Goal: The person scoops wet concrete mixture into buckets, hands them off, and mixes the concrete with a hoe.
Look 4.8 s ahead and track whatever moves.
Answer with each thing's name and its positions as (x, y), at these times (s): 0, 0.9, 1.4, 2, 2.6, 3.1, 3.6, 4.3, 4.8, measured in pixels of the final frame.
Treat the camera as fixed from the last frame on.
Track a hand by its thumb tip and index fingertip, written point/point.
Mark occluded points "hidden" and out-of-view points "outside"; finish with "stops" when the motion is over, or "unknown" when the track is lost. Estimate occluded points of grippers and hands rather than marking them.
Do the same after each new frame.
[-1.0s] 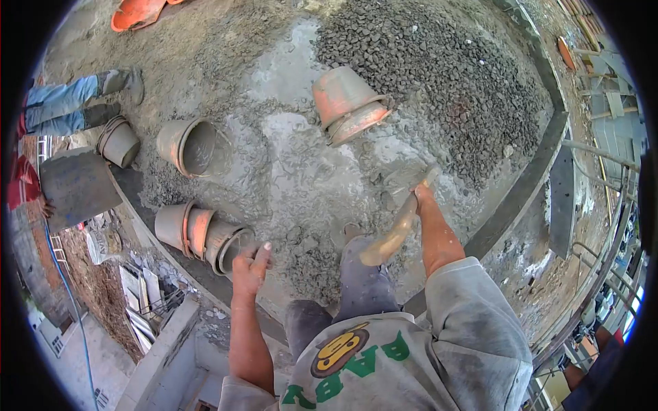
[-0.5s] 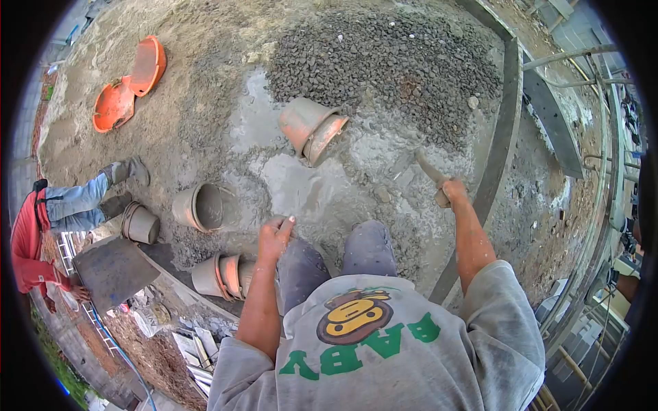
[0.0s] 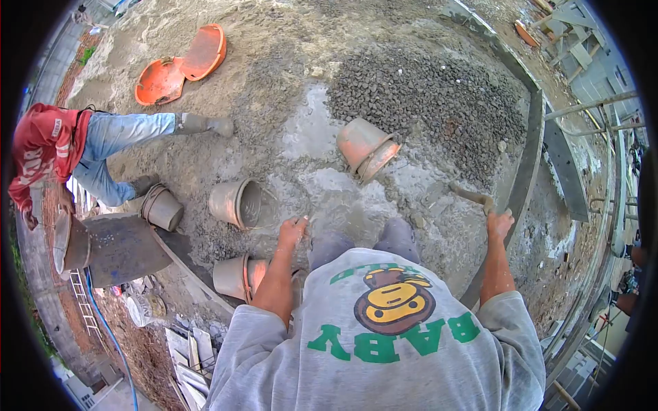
left hand: (306, 219)/(306, 227) (282, 219)/(282, 227) (287, 228)/(289, 236) (338, 260)/(344, 264) (402, 338)/(408, 332) (442, 333)/(446, 326) (380, 369)/(383, 362) (349, 288)/(354, 282) (385, 309)/(389, 302)
right hand: (491, 208)/(506, 210) (432, 243)/(435, 242) (446, 243)/(448, 243) (433, 118)/(432, 119) (336, 201)/(337, 195) (310, 315)/(304, 307) (327, 187)/(330, 181) (292, 304)/(282, 311) (312, 298)/(298, 302)

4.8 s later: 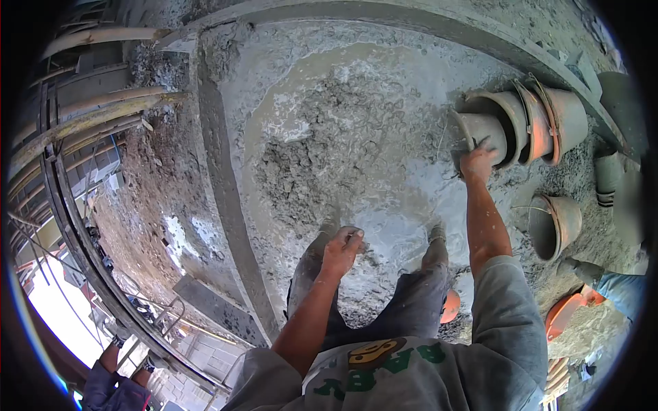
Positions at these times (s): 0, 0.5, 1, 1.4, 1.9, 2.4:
gray cement-coated bucket: (479, 139) (311, 188) (448, 257) (440, 231) (397, 188) (410, 95)
left hand: (358, 233)/(355, 232) (314, 222)/(313, 220) (434, 249)/(426, 250) (423, 224)/(412, 229) (320, 197)/(328, 208) (346, 125)/(350, 143)
right hand: (469, 155)/(488, 138) (330, 221)/(346, 202) (444, 272)/(450, 273) (429, 243)/(435, 243) (386, 227)/(409, 202) (391, 122)/(403, 96)

